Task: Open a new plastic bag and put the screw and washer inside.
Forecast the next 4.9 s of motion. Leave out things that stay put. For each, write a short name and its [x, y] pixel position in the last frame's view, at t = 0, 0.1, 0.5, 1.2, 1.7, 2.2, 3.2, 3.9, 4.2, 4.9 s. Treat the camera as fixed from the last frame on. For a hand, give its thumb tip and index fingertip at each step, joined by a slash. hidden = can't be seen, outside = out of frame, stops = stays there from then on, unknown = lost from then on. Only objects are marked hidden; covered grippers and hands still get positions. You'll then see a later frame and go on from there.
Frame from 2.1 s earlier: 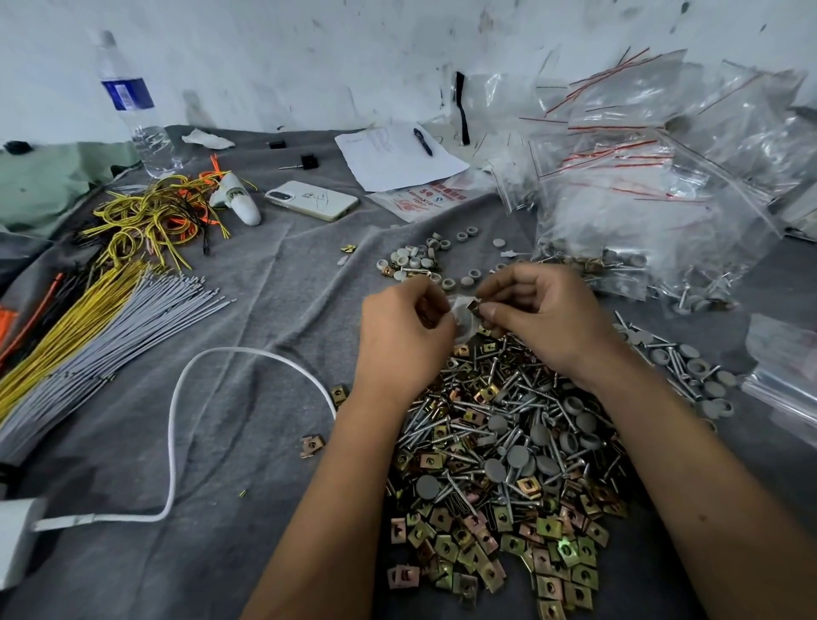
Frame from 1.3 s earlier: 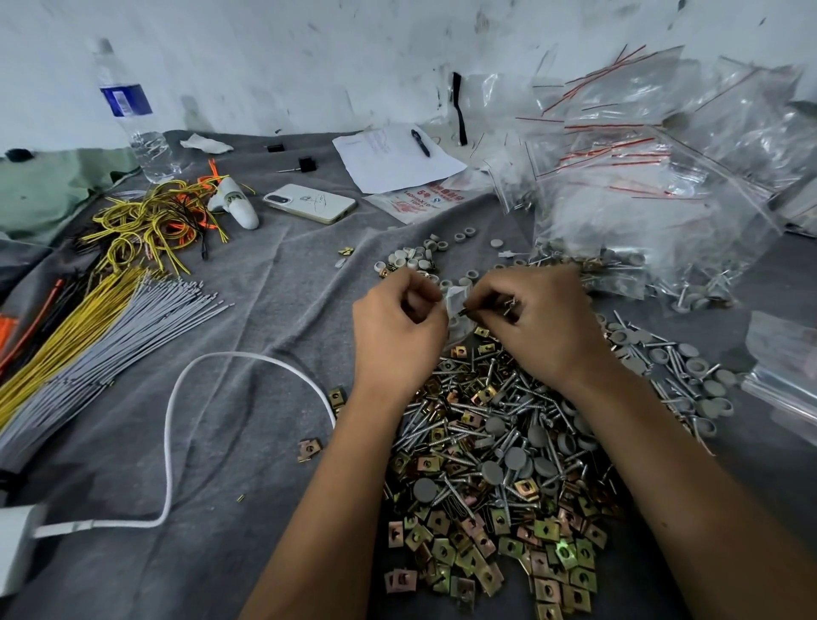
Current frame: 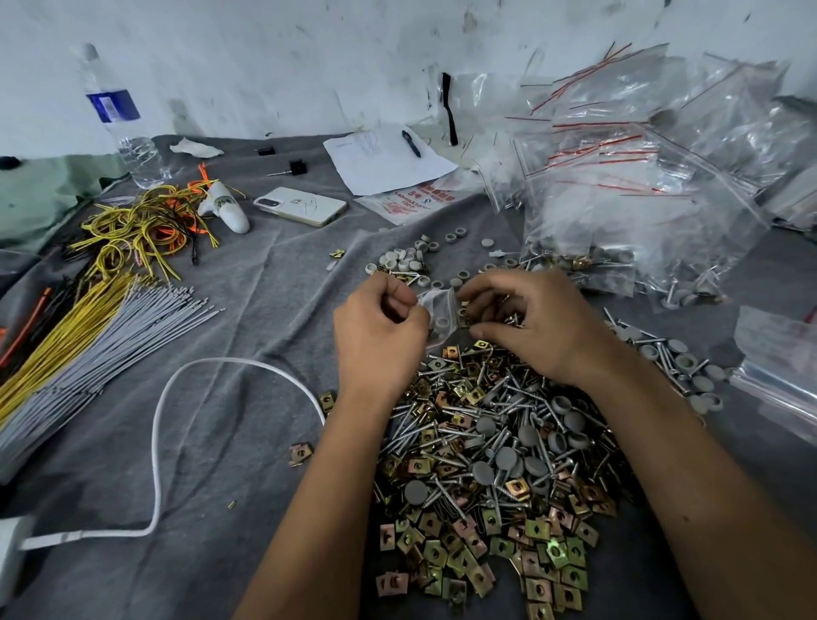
small clear zip bag: [439, 316] [438, 315] [436, 314] [431, 307] [434, 307] [431, 313] [444, 310] [427, 309] [418, 303] [401, 292]
left hand: [411, 314]/[417, 307] [410, 314]/[416, 307] [406, 314]/[415, 306] [404, 305]/[411, 296] [405, 307]/[412, 297] [403, 309]/[413, 298] [422, 308]/[428, 299] [401, 302]/[405, 291] [391, 297]/[394, 287] [377, 293]/[380, 283]
right hand: [472, 336]/[457, 300] [471, 339]/[455, 295] [484, 304]/[480, 278] [467, 348]/[491, 346] [461, 351]/[461, 325] [459, 346]/[452, 337] [447, 315]/[450, 287] [476, 607]/[392, 410] [420, 450]/[390, 385] [431, 424]/[431, 405]

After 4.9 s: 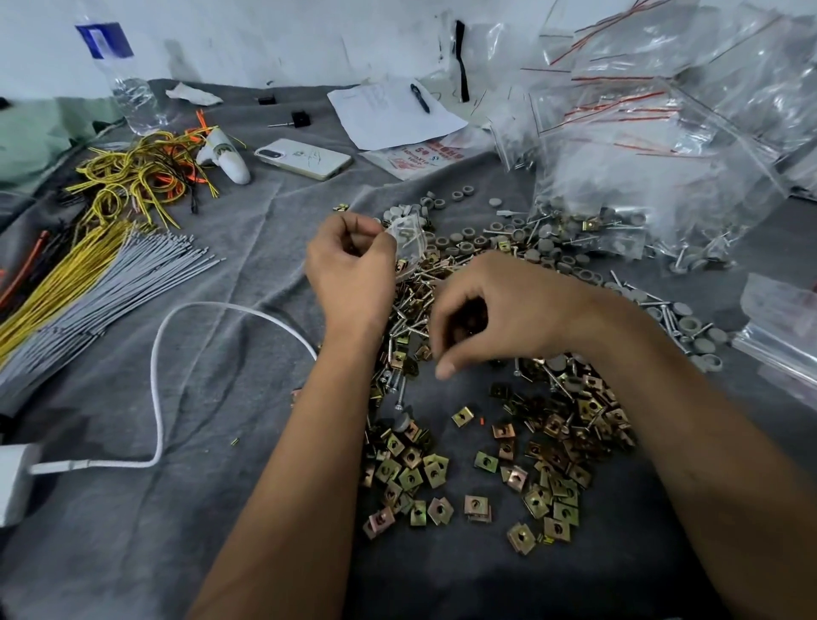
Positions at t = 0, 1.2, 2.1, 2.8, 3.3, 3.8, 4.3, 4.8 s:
small clear zip bag: [407, 243] [445, 251] [478, 241] [487, 250] [489, 250] [491, 286] [490, 304] [490, 321]
left hand: [382, 244]/[386, 233] [420, 247]/[423, 234] [455, 246]/[449, 250] [478, 261]/[475, 244] [486, 254]/[474, 216] [457, 258]/[448, 260] [466, 250]/[461, 254] [473, 263]/[464, 266]
right hand: [433, 374]/[433, 355] [473, 217]/[480, 200] [504, 185]/[492, 223] [513, 184]/[524, 170] [514, 184]/[511, 183] [509, 204]/[500, 221] [489, 239]/[491, 227] [481, 259]/[483, 249]

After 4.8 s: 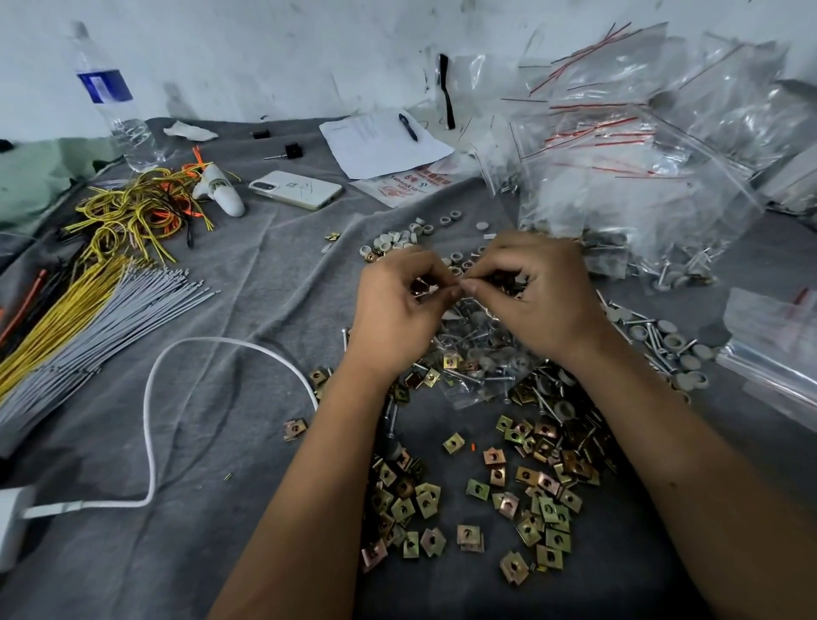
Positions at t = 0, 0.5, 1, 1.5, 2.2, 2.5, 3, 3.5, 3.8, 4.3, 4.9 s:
small clear zip bag: [479, 345] [477, 338] [487, 334] [482, 316] [480, 343] [478, 337] [482, 337] [478, 343] [476, 334] [473, 339] [473, 346]
left hand: [460, 288]/[451, 292] [457, 282]/[449, 286] [463, 291]/[458, 291] [437, 267]/[439, 275] [461, 282]/[457, 283] [455, 277]/[448, 280] [463, 282]/[461, 282] [463, 286]/[459, 287] [454, 278]/[450, 280] [454, 284]/[450, 286] [457, 294]/[453, 295]
right hand: [467, 284]/[468, 276] [470, 275]/[471, 267] [475, 273]/[476, 261] [491, 250]/[492, 245] [470, 285]/[472, 270] [475, 278]/[478, 269] [476, 282]/[477, 275] [475, 286]/[478, 278] [486, 274]/[489, 267] [486, 275]/[484, 270] [473, 289]/[474, 284]

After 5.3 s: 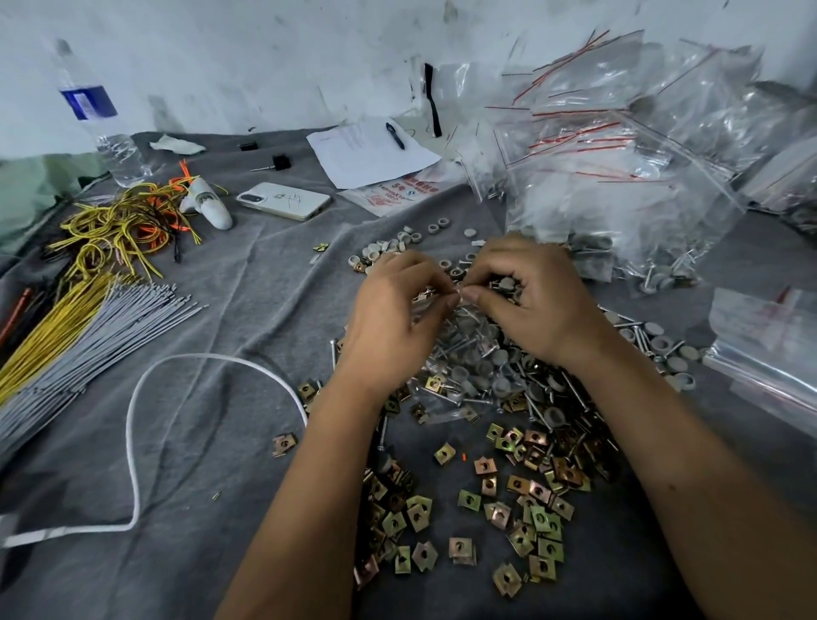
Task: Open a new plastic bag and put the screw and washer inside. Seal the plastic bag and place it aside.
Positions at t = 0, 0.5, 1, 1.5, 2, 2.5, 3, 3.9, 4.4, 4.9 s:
small clear zip bag: [465, 352] [470, 328] [545, 227] [618, 202] stops
small clear zip bag: hidden hidden hidden [783, 350] [816, 325] [659, 226] [549, 309] [790, 293] [610, 176] [442, 260]
clear zip bag with red strip: hidden hidden hidden hidden hidden hidden hidden [801, 347] [755, 322] [755, 322]
left hand: [449, 298]/[446, 300] [423, 287]/[422, 288] [468, 241]/[463, 248] [707, 268]/[707, 254] [722, 306]/[747, 300] [617, 260]/[588, 239] [524, 285]/[502, 302] [710, 263]/[724, 248] [566, 141]/[518, 100] [396, 279]/[408, 262]
right hand: [465, 293]/[467, 289] [501, 265]/[502, 266] [602, 159]/[593, 173] [730, 193]/[733, 193] [790, 277]/[816, 298] [669, 193]/[676, 183] [570, 273]/[562, 278] outside [809, 258]/outside [450, 259]/[445, 266]

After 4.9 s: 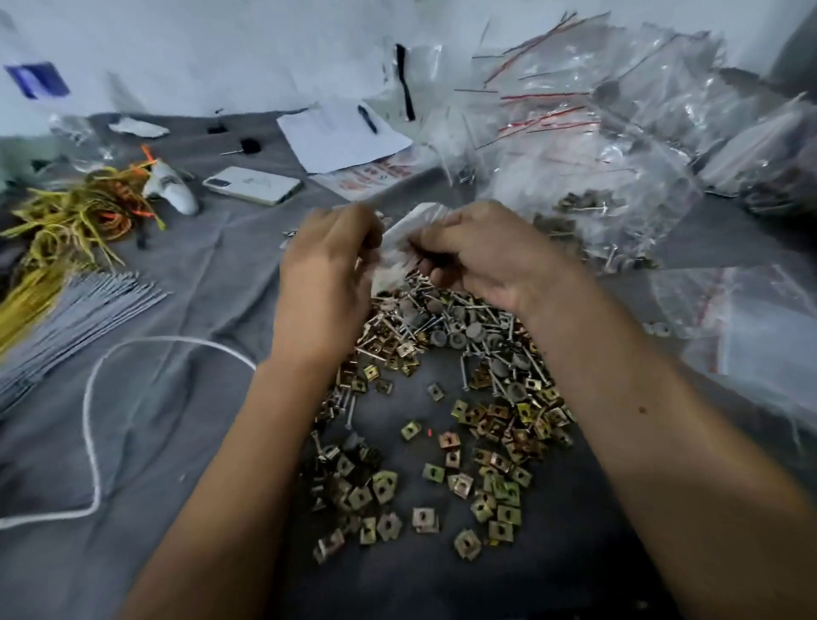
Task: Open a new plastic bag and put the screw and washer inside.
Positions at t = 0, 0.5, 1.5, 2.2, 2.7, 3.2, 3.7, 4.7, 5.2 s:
small clear zip bag: [403, 243] [425, 256] [403, 272] [397, 244] [387, 241] [295, 226] [361, 275] [382, 272] [381, 267]
left hand: [360, 262]/[371, 246] [435, 294]/[410, 281] [412, 262]/[399, 288] [377, 264]/[370, 277] [376, 277]/[368, 281] [283, 252]/[277, 247] [337, 263]/[341, 257] [363, 255]/[354, 284] [357, 253]/[350, 284]
right hand: [414, 242]/[408, 250] [397, 257]/[425, 282] [407, 270]/[409, 287] [453, 248]/[460, 258] [429, 253]/[436, 243] [401, 324]/[396, 299] [423, 260]/[428, 260] [404, 258]/[402, 237] [415, 257]/[421, 250]

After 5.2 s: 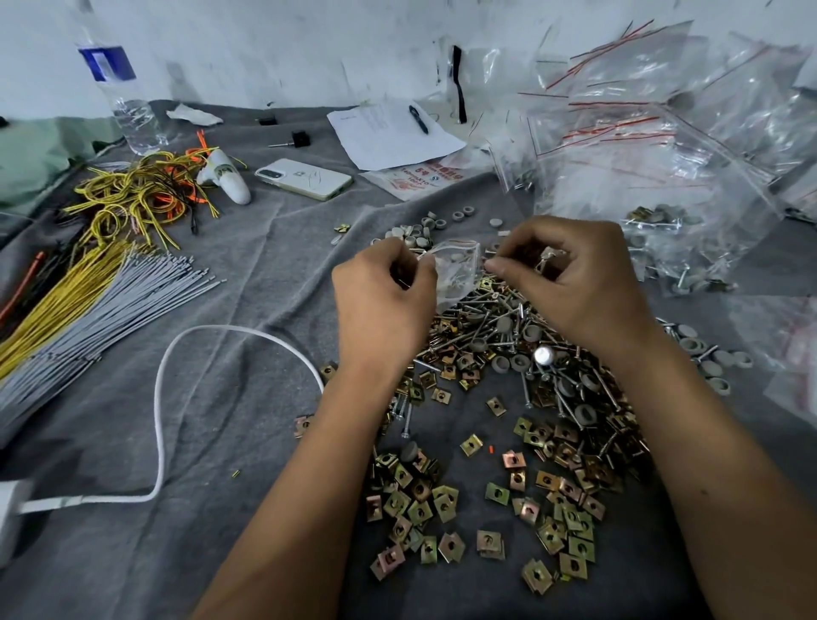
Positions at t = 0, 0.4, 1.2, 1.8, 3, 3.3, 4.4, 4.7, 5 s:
right hand: [489, 262]/[495, 255] [469, 326]/[462, 307] [485, 273]/[495, 265] [492, 270]/[498, 261] [478, 356]/[481, 336] [497, 371]/[489, 347] [511, 350]/[511, 330] [506, 315]/[511, 315] [490, 289]/[490, 284]

